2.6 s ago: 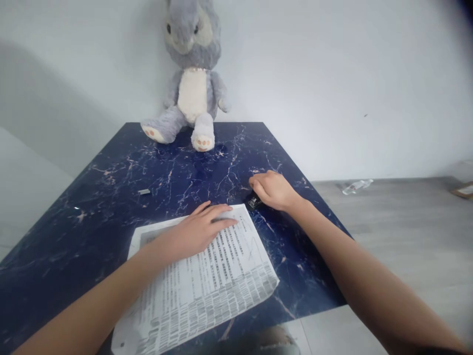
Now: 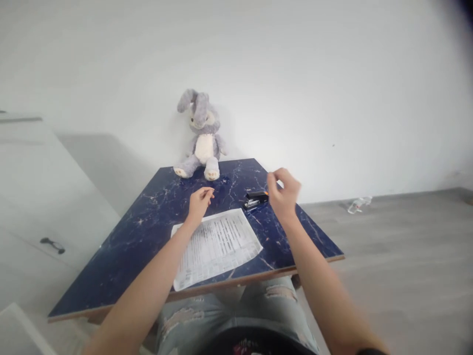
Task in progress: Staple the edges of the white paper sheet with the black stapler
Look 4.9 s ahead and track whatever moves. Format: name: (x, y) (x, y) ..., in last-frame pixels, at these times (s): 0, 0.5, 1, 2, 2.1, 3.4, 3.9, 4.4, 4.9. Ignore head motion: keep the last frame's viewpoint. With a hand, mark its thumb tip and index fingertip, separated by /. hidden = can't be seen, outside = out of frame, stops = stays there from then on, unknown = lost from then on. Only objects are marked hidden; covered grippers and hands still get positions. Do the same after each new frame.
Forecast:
black stapler: (256, 200) (256, 200) (256, 200) (242, 200) (240, 202) (259, 193) (261, 193) (262, 193) (256, 195)
small strip of staples: (208, 192) (218, 197) (221, 202) (225, 204) (225, 206) hidden hidden hidden hidden
left hand: (216, 190)/(216, 190) (226, 199)/(225, 197) (227, 204)/(228, 199) (230, 207)/(232, 203) (230, 210)/(232, 206) (221, 206)/(225, 208) (232, 214)/(236, 206) (192, 204)/(184, 203) (232, 226)/(234, 215)

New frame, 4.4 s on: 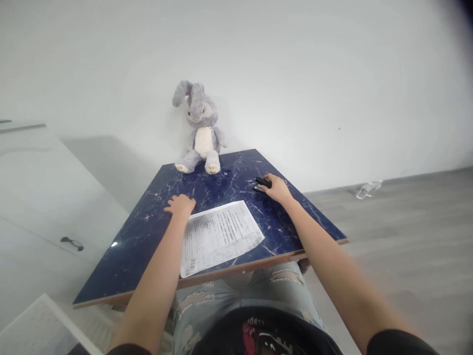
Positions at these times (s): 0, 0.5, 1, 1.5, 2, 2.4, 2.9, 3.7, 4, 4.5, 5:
black stapler: (263, 184) (256, 187) (253, 192) (251, 195) (249, 196) (241, 195) (239, 192) (256, 187) (254, 187) (249, 193) (247, 194)
white printed paper sheet: (220, 237) (223, 240) (233, 233) stops
left hand: (195, 199)/(187, 199) (235, 219)/(236, 207) (240, 212)/(238, 196) (228, 195)/(233, 193) (226, 195)/(231, 193) (227, 192)/(229, 193) (228, 194)/(228, 196) (178, 197)/(177, 196) (176, 202)/(172, 199) (211, 185)/(208, 186) (220, 196)/(221, 191)
right hand: (263, 187)/(262, 180) (256, 186)/(253, 177) (251, 195)/(248, 185) (258, 181)/(254, 190) (250, 195)/(248, 191) (246, 194)/(237, 195) (243, 195)/(236, 196) (257, 190)/(255, 182) (255, 192)/(253, 184) (249, 197)/(246, 189) (249, 199)/(245, 192)

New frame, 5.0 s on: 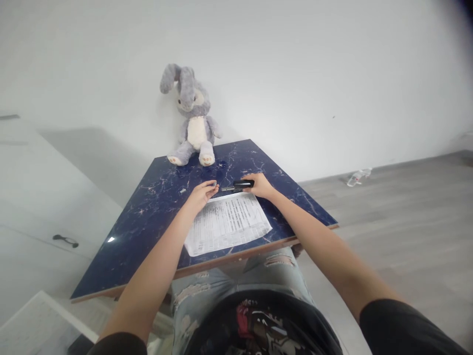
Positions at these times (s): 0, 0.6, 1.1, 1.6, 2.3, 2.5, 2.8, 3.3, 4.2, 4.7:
small strip of staples: (217, 187) (222, 187) (224, 190) stops
left hand: (215, 188)/(215, 183) (223, 189)/(220, 185) (226, 192)/(227, 190) stops

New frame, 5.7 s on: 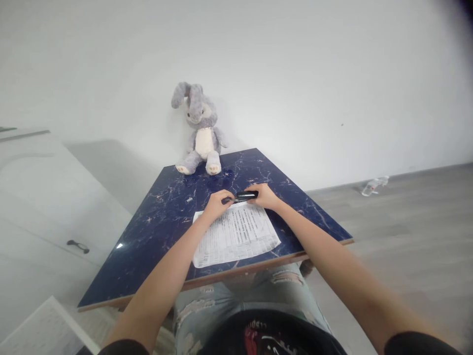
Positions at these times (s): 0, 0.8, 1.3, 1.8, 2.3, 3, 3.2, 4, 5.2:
black stapler: (246, 196) (247, 196) (248, 195) (248, 196) (248, 196) (246, 199) (246, 199) (260, 191) (250, 195)
white printed paper sheet: (236, 234) (236, 234) (236, 234) (236, 234) (236, 234) (236, 234) (236, 234) (224, 243) (220, 228)
left hand: (232, 201)/(235, 201) (231, 201)/(235, 199) (232, 201)/(235, 200) (234, 202)/(236, 201) (233, 202)/(235, 201) (236, 203)/(238, 196) (235, 202)/(238, 196) (228, 214)/(233, 204) (221, 211)/(232, 202)
right hand: (250, 202)/(243, 195) (250, 201)/(244, 194) (251, 201)/(245, 193) (252, 201)/(246, 194) (251, 202)/(245, 195) (249, 205)/(244, 196) (247, 206)/(243, 197) (256, 193)/(258, 189) (248, 197)/(242, 191)

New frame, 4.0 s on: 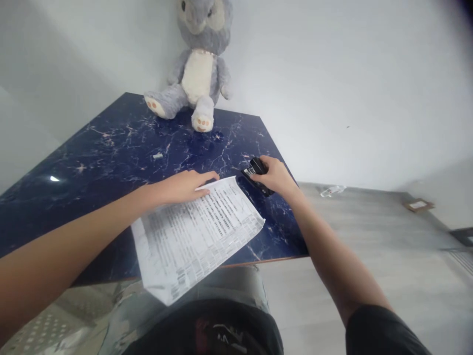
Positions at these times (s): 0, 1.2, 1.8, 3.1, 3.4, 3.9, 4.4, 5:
black stapler: (258, 175) (245, 176) (245, 176) (251, 175) (244, 181) (256, 186) (254, 198) (252, 202)
white printed paper sheet: (196, 235) (197, 224) (194, 224) (177, 223) (169, 227) (188, 225) (199, 212) (194, 216)
left hand: (209, 192)/(219, 180) (201, 187)/(218, 178) (198, 185)/(215, 176) (196, 179)/(213, 169) (202, 188)/(220, 179) (217, 189)/(237, 188) (237, 188)/(241, 187) (237, 201)/(243, 190)
right hand: (252, 176)/(256, 170) (242, 178)/(235, 167) (243, 180)/(236, 168) (248, 176)/(245, 167) (246, 184)/(237, 174) (260, 192)/(248, 190) (261, 202)/(246, 199) (257, 208)/(241, 207)

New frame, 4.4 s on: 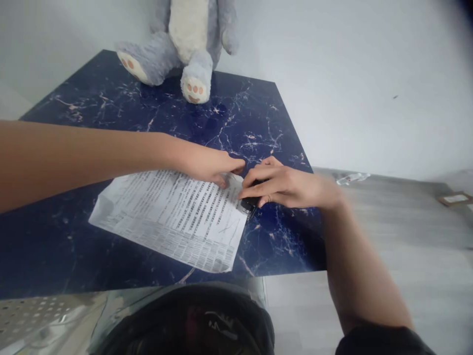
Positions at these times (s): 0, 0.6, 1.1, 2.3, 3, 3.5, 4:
black stapler: (251, 199) (247, 205) (240, 213) (234, 220) (241, 209) (244, 201) (238, 205)
white printed paper sheet: (176, 215) (176, 215) (174, 208) (199, 191) (193, 186) (193, 188) (187, 181)
left hand: (230, 182)/(237, 180) (231, 198)/(240, 183) (213, 275)/(226, 237) (204, 263)/(236, 246) (202, 267)/(228, 244) (203, 262)/(227, 236) (211, 258)/(236, 226)
right hand: (260, 206)/(239, 200) (253, 214)/(232, 212) (247, 220)/(223, 222) (241, 228)/(215, 214) (248, 214)/(222, 206) (249, 211)/(227, 199) (242, 213)/(225, 205)

